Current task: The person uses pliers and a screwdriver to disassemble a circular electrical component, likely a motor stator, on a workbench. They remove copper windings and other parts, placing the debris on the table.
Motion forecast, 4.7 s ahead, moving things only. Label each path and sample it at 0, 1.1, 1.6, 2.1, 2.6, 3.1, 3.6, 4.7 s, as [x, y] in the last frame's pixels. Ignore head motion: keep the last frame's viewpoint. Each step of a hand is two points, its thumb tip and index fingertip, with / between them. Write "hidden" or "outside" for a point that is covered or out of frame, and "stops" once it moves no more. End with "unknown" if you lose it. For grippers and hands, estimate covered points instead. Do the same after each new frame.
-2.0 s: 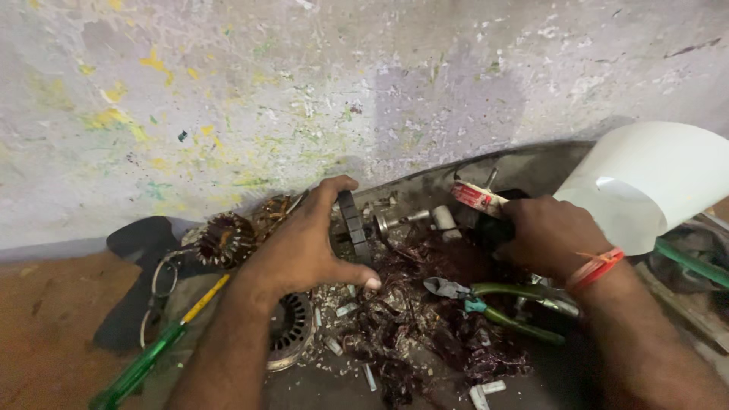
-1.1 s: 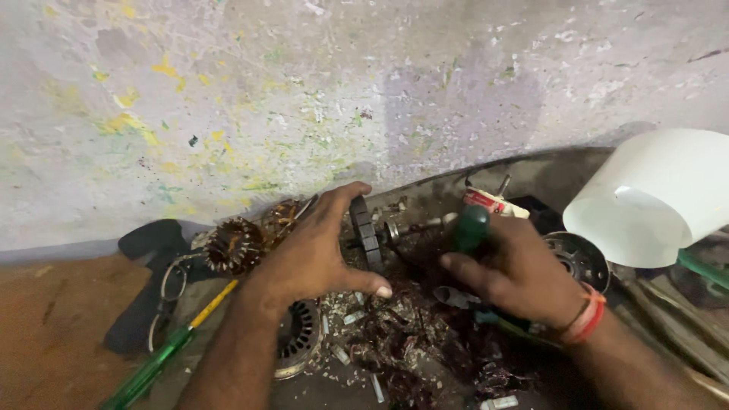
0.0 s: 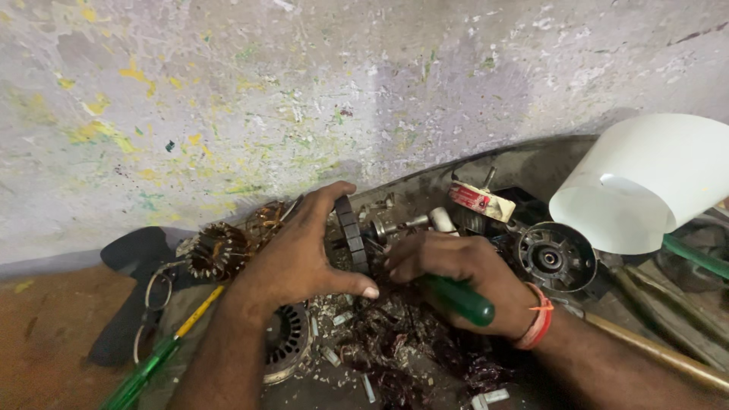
short green-handled screwdriver: [442, 289] [442, 272] [411, 343] [453, 252] [419, 331] [436, 302] [459, 238] [494, 219]
left hand: [376, 296]/[347, 184] [380, 302]/[357, 187] [379, 303]/[365, 187] [381, 302]/[359, 187] [376, 305]/[364, 191] [380, 307]/[364, 189] [382, 303]/[362, 187] [372, 294]/[348, 181]
right hand: [417, 285]/[400, 277] [418, 286]/[404, 269] [392, 324]/[381, 309] [424, 271]/[418, 257] [404, 323]/[385, 305] [410, 302]/[395, 286] [429, 261]/[429, 246] [460, 234]/[469, 213]

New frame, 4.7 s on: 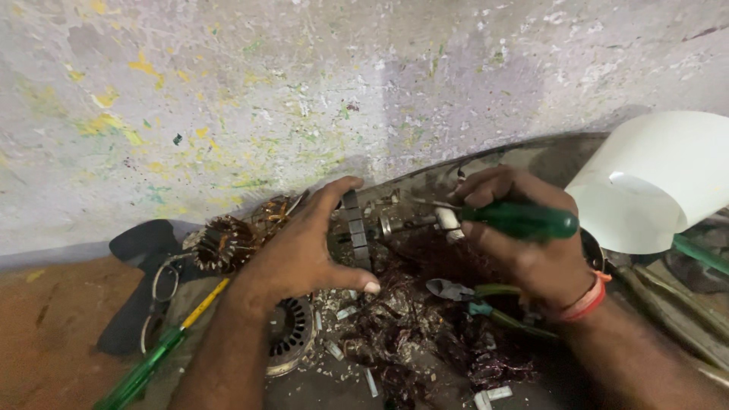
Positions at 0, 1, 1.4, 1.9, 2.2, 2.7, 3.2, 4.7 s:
short green-handled screwdriver: [501, 216] [456, 239] [453, 270] hidden hidden hidden hidden hidden
left hand: [377, 290]/[354, 178] [370, 278]/[346, 172] [350, 263]/[349, 171] [359, 271]/[356, 177] [361, 272]/[360, 179] [357, 271]/[358, 177] [358, 272]/[360, 175] [363, 262]/[379, 174]
right hand: [467, 231]/[475, 210] [457, 262]/[457, 230] [439, 259]/[456, 231] [415, 246]/[410, 228] [413, 247]/[416, 239] [415, 244]/[417, 236] [414, 245]/[415, 231] [412, 255]/[421, 237]

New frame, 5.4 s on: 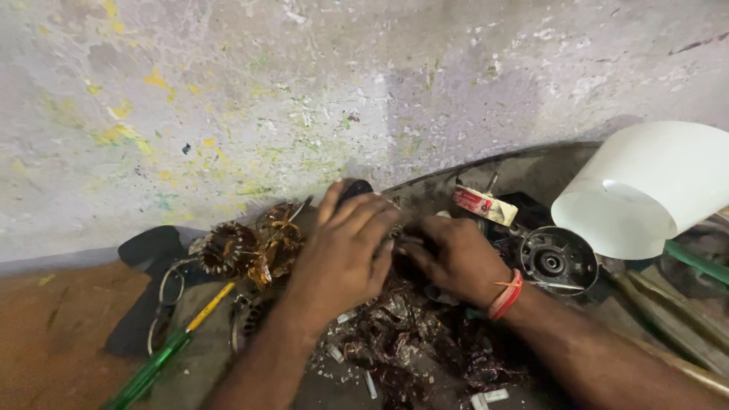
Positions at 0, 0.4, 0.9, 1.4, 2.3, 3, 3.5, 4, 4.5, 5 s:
left hand: [387, 243]/[397, 210] [388, 239]/[396, 223] [400, 243]/[391, 224] [390, 240]/[389, 224] [387, 237]/[379, 215] [395, 243]/[385, 223] [390, 239]/[379, 223] [391, 246]/[387, 215] [398, 247]/[389, 230] [398, 242]/[389, 225]

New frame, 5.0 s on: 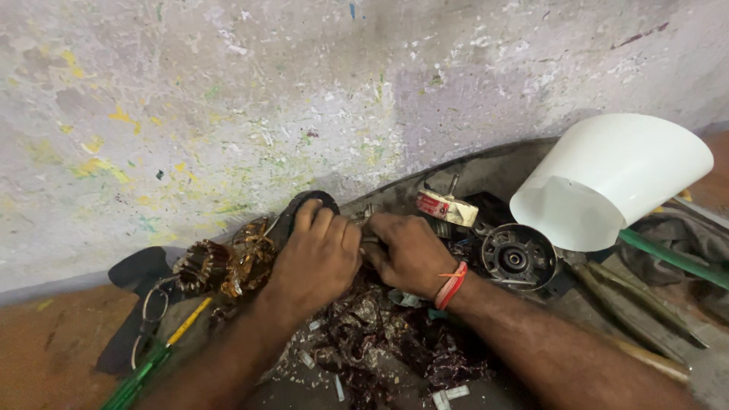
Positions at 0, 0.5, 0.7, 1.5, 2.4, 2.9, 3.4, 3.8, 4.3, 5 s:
dark round motor stator with steel shaft: [310, 212] [308, 215] [310, 214] [318, 233] stops
pliers with olive-green handles: [424, 305] [424, 305] [424, 305] [424, 305] [457, 285] [440, 292] [383, 249] [370, 253] [356, 259] [382, 266]
left hand: [357, 247]/[349, 232] [356, 246]/[348, 233] [356, 248]/[349, 234] [315, 229]/[307, 205] [323, 237]/[309, 208] [318, 235]/[307, 207] stops
right hand: [371, 250]/[374, 237] [370, 248]/[372, 235] [369, 250]/[369, 233] [414, 266]/[415, 243] [506, 333]/[488, 302] [482, 307]/[458, 301] [445, 266]/[430, 232] [427, 265]/[422, 229] [424, 263]/[413, 223] [442, 284]/[438, 265]

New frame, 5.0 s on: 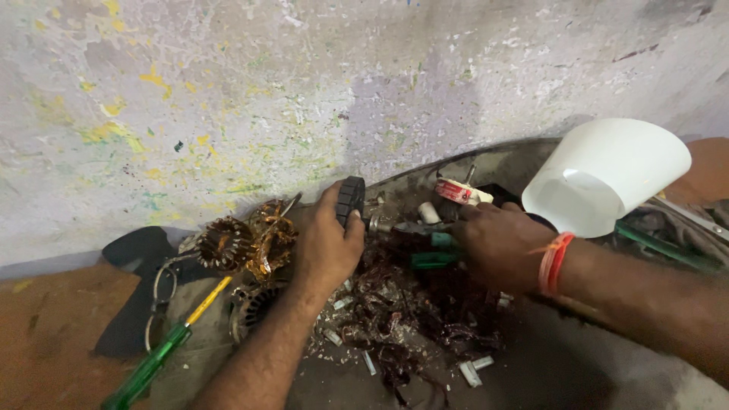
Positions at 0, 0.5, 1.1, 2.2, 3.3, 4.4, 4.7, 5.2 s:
dark round motor stator with steel shaft: [352, 211] [351, 210] [352, 211] [351, 211] [367, 214] [365, 205] stops
pliers with olive-green handles: [442, 237] [438, 215] [440, 226] [434, 232] [422, 249] [464, 249] [446, 240] [437, 242]
left hand: [357, 216]/[336, 184] [356, 213]/[339, 181] [357, 215]/[337, 184] [354, 217]/[337, 184] [364, 216]/[360, 195] [365, 212]/[349, 189] stops
right hand: [476, 261]/[468, 245] [452, 247]/[461, 249] [471, 252]/[457, 214] [468, 246]/[453, 216] [456, 251]/[455, 247] [502, 283]/[485, 244] [471, 277]/[467, 242] [471, 277]/[463, 241]

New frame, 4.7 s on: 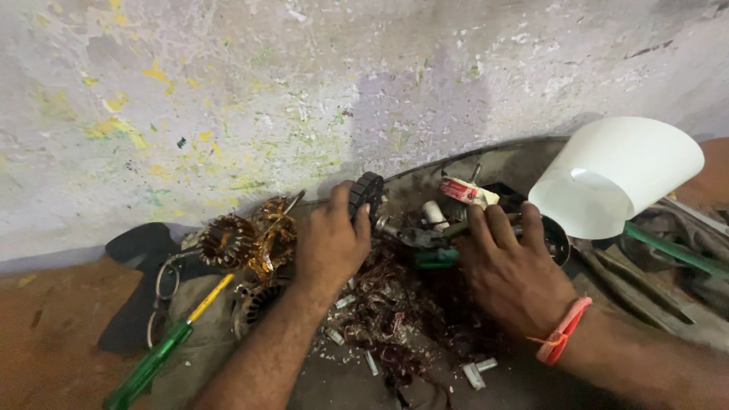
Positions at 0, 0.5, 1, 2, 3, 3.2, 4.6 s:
pliers with olive-green handles: [449, 239] [440, 241] [443, 251] [461, 261] [440, 240] [440, 239] [444, 247]
right hand: [474, 276]/[471, 241] [475, 276]/[467, 239] [463, 290]/[468, 267] [501, 291]/[481, 258] [478, 263]/[486, 236] [479, 263]/[488, 240] [473, 280]/[480, 272]

